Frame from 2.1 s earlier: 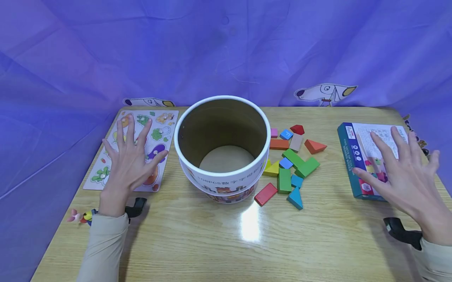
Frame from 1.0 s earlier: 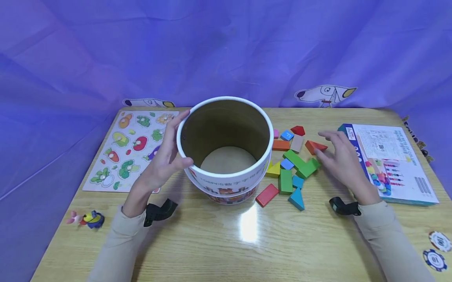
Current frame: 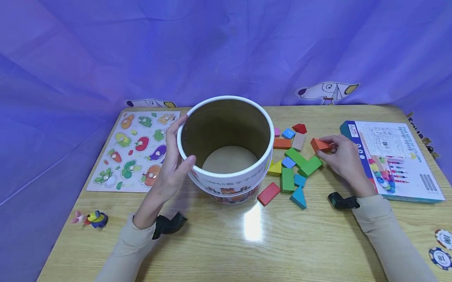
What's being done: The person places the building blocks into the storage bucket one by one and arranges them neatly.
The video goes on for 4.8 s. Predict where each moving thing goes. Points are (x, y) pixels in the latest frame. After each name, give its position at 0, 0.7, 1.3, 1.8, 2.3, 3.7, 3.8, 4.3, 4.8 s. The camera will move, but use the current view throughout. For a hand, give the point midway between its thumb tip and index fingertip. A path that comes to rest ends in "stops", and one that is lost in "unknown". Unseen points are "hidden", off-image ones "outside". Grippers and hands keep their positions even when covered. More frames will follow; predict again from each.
orange triangular block: (320, 145) (330, 133) (268, 116) (237, 129) hidden hidden hidden hidden hidden
green rectangular block: (311, 166) (311, 166) (311, 166) (311, 166) (311, 166) (318, 170) (321, 166) (308, 115) (240, 127)
right hand: (318, 146) (326, 135) (267, 120) (236, 133) (257, 127) (311, 170) (314, 166) (303, 119) (234, 126)

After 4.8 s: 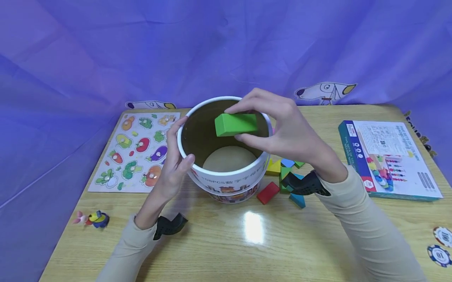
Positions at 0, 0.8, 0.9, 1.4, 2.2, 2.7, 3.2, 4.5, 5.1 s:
green rectangular block: (236, 125) (218, 163) stops
green rectangular block: (299, 164) (299, 164) (299, 164) (299, 164) (304, 157) (306, 121) (244, 123) (243, 161) (243, 161)
right hand: (231, 125) (236, 130) (250, 126) (295, 153) (299, 155) (302, 123) (242, 123) (291, 171) (282, 177)

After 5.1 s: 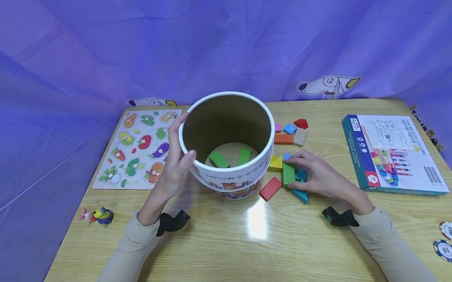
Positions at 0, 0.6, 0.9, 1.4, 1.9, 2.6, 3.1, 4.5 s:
green rectangular block: (288, 174) (295, 163) (308, 134) (258, 112) (239, 159) hidden hidden hidden
light blue square block: (287, 157) (287, 157) (287, 157) (287, 157) (287, 157) (287, 157) (289, 154) (258, 115)
right hand: (284, 173) (290, 161) (307, 135) (257, 114) (242, 118) (292, 140) (286, 155) (255, 116)

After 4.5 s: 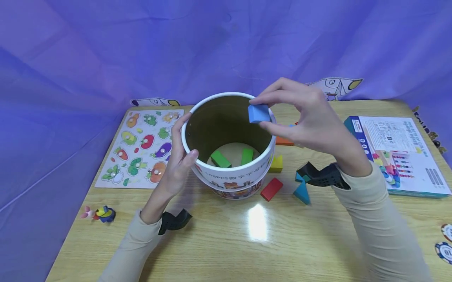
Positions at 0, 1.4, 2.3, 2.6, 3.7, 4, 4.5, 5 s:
light blue square block: (259, 114) (235, 165) (235, 165) (235, 165) (235, 165) hidden hidden hidden
teal square block: (300, 176) (300, 176) (311, 162) (314, 130) (235, 150) stops
right hand: (257, 116) (308, 159) (305, 164) (309, 135) (248, 121) (270, 132) (285, 181) (294, 194)

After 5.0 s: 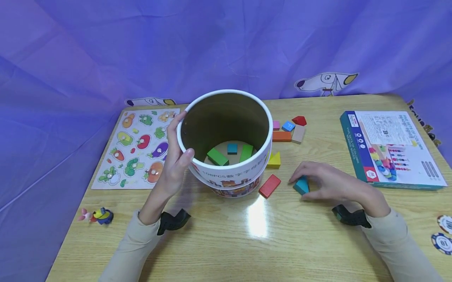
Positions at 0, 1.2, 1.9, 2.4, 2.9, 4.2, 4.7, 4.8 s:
teal triangular block: (302, 186) (304, 168) (267, 116) (239, 132) (239, 161) hidden hidden hidden
red rectangular block: (270, 186) (270, 186) (270, 186) (270, 186) (270, 186) (283, 189) (286, 188) (289, 185)
right hand: (292, 191) (302, 169) (271, 119) (248, 123) (285, 131) (281, 190) (280, 191) (284, 188)

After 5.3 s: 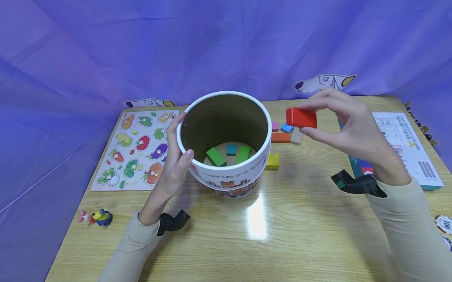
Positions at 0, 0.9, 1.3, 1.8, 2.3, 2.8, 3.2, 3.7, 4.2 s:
red rectangular block: (302, 118) (234, 119) (223, 145) stops
orange rectangular block: (281, 137) (281, 137) (281, 137) (281, 137) (281, 143) (289, 131) (288, 102) (237, 126) (232, 164)
right hand: (299, 126) (232, 122) (247, 113) (275, 125) (274, 143) (284, 132) (285, 106) (233, 127) (238, 126)

